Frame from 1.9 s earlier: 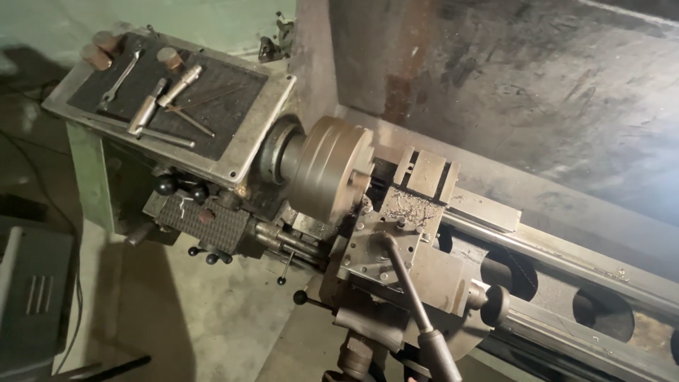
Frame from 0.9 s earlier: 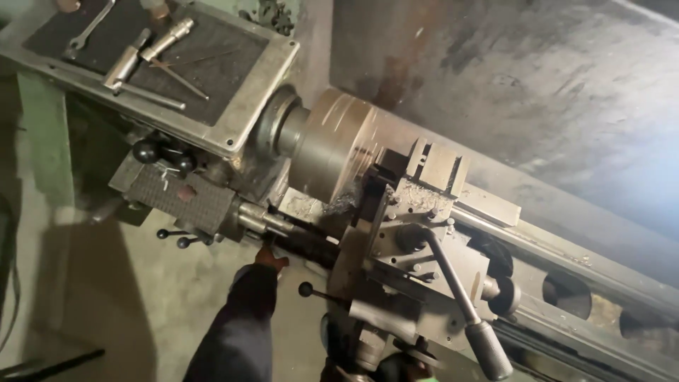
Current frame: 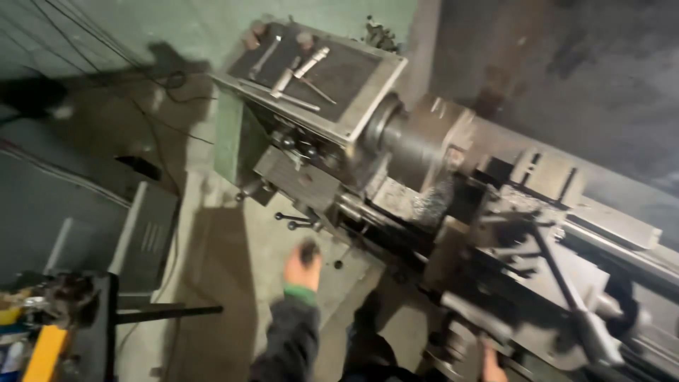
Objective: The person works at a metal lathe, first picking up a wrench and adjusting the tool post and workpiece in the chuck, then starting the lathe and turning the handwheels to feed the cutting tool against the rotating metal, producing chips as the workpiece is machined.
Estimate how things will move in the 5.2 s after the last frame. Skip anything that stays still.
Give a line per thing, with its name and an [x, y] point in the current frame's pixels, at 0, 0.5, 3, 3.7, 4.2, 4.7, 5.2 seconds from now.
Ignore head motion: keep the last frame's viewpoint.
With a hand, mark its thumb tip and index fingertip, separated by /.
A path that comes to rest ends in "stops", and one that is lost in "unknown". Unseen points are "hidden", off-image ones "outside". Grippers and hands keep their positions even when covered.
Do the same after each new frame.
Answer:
tool post socket wrench with sliding bar: [310, 64] [310, 64] [311, 74] [253, 19] [243, 21] [481, 137] [508, 195]
steel T-handle chuck key: [284, 83] [259, 93] [298, 92] stops
left hand: [317, 248]/[309, 239] [267, 113]/[267, 99] [305, 83]/[297, 75] [246, 9]/[241, 7] [226, 6]/[236, 17] [511, 201]/[520, 187] [508, 221]/[502, 180]

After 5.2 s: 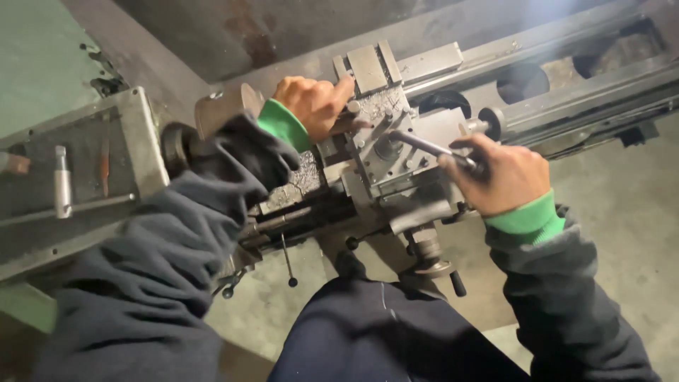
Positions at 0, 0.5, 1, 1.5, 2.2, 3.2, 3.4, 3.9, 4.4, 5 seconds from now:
tool post socket wrench with sliding bar: [349, 108] [367, 106] [352, 130] [348, 139] [388, 120] [372, 117] stops
square-shank lathe cutting tool: hidden hidden hidden hidden hidden [373, 153] [370, 148] [366, 162] [345, 176] [353, 186]
left hand: [367, 130]/[335, 97] [372, 112]/[354, 99] [369, 147]/[355, 118] [362, 152]/[332, 132] [412, 143]/[385, 136] [373, 154]/[364, 146] [373, 152]/[363, 145] [365, 162]/[368, 157] [339, 178]/[355, 170] [341, 191]/[345, 185]
right hand: [439, 158]/[460, 145] [439, 151]/[460, 137] [433, 156]/[455, 144] [435, 163]/[454, 147] [453, 140]/[465, 132] [361, 133]/[373, 129] [357, 132]/[373, 129] [346, 121]/[364, 122] [513, 160]/[504, 151] [359, 207]/[361, 192]

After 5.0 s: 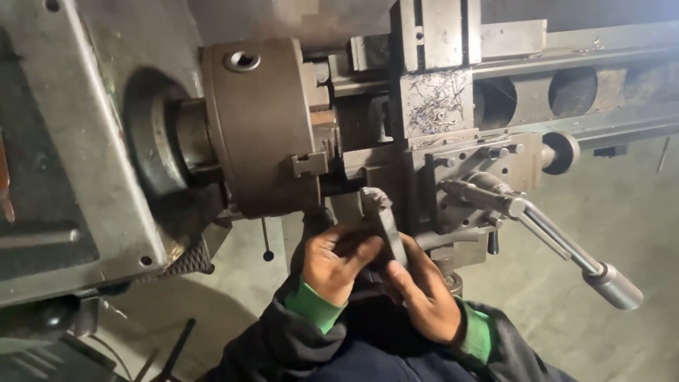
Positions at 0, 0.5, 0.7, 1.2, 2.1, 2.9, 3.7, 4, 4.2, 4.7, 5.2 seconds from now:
square-shank lathe cutting tool: [386, 233] [404, 249] [439, 292] [456, 305] [415, 310] [377, 276] [419, 291] [411, 306] [406, 306] [403, 287] [413, 268]
left hand: [375, 246]/[376, 231] [373, 257]/[375, 256] [395, 202]/[392, 184] [451, 146]/[444, 121] [321, 292]/[317, 273] [370, 267]/[360, 234] [405, 265]/[419, 230] [430, 234]/[416, 159] [444, 233]/[422, 147] [368, 306]/[383, 286] [377, 243]/[375, 237]
right hand: [392, 268]/[388, 234] [381, 283]/[387, 264] [420, 311]/[424, 295] [441, 323]/[440, 292] [426, 330]/[404, 315] [382, 330]/[379, 301] [407, 337]/[403, 301] [402, 352]/[393, 295] [398, 355]/[388, 309] [392, 328]/[391, 276] [397, 295]/[411, 263]

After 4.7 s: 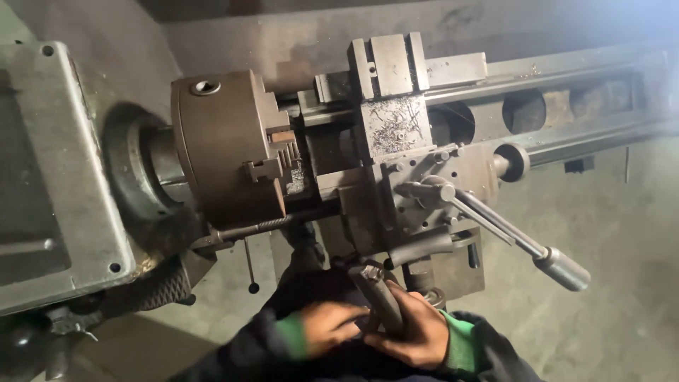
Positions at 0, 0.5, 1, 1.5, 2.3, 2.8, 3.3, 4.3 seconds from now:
square-shank lathe cutting tool: [382, 300] [391, 281] [411, 310] [398, 290] [400, 266] [366, 209] [382, 199] [388, 202]
left hand: [357, 328]/[369, 307] [353, 260]/[352, 256] [385, 171]/[375, 164] [386, 186]/[385, 161] [375, 190]/[369, 169] [361, 199]/[359, 186] [377, 176]/[379, 163] [378, 176]/[383, 169]
right hand: [376, 343]/[369, 291] [379, 310]/[389, 277] [406, 329]/[405, 306] [397, 315]/[398, 301] [392, 293]/[394, 281] [385, 257]/[375, 250] [392, 241]/[374, 239] [396, 240]/[397, 220]

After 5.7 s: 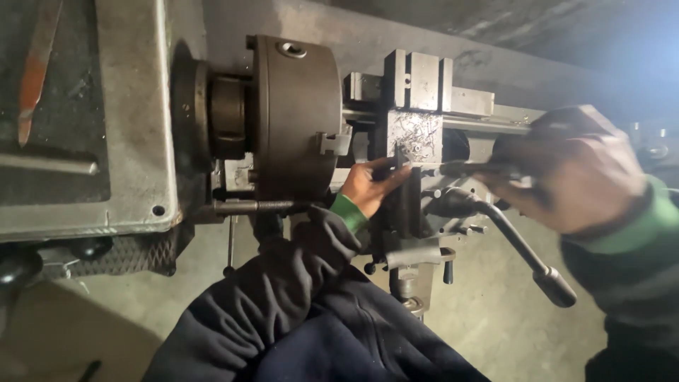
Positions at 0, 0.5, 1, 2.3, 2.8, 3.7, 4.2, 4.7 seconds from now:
tool post socket wrench with sliding bar: [477, 170] [461, 158] [478, 186] [473, 167] stops
square-shank lathe cutting tool: [405, 191] [408, 188] [411, 190] [404, 176] [411, 180] [413, 197] stops
left hand: [409, 175]/[411, 167] [409, 173]/[412, 169] [412, 172]/[412, 169] [409, 158]/[402, 148] [406, 183]/[396, 146] [415, 244]/[402, 189] stops
right hand: [483, 179]/[492, 174] [463, 198]/[449, 172] [496, 227]/[457, 209] [417, 160]/[408, 155] [419, 159]/[409, 158] [431, 174]/[416, 169] [433, 176]/[414, 168] [433, 169]/[421, 170]

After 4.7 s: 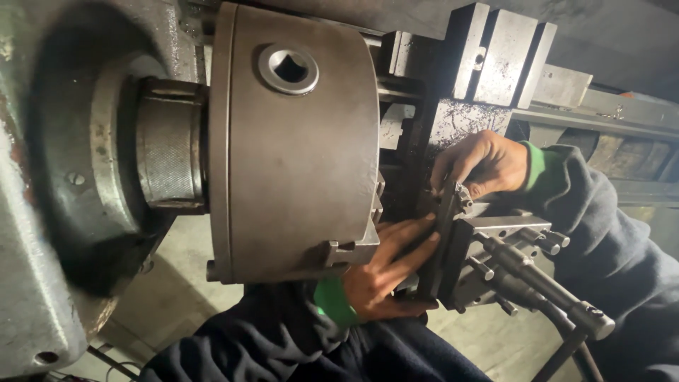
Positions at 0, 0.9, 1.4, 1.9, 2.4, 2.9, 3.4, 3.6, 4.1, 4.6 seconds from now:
tool post socket wrench with sliding bar: [557, 294] [557, 294] [557, 294] [557, 294] [582, 315] [525, 336] [649, 274] [618, 326] [618, 291] outside
square-shank lathe cutting tool: [440, 236] [437, 227] [440, 223] [443, 221] [448, 234] [454, 260] [449, 259] [452, 252] [451, 254] outside
left hand: [428, 307]/[434, 237] [428, 299]/[432, 226] [432, 296]/[437, 222] [436, 297]/[444, 227] [430, 301]/[442, 226] [437, 310]/[460, 253] [432, 314]/[446, 246] [433, 310]/[447, 242] [434, 315]/[448, 246] outside/[490, 335]
right hand: [473, 201]/[454, 195] [471, 198]/[446, 194] [471, 190]/[448, 183] [470, 186]/[449, 179] [621, 342]/[586, 347] [569, 355]/[589, 323] [652, 311]/outside outside/[631, 322] [603, 357]/[605, 281] outside

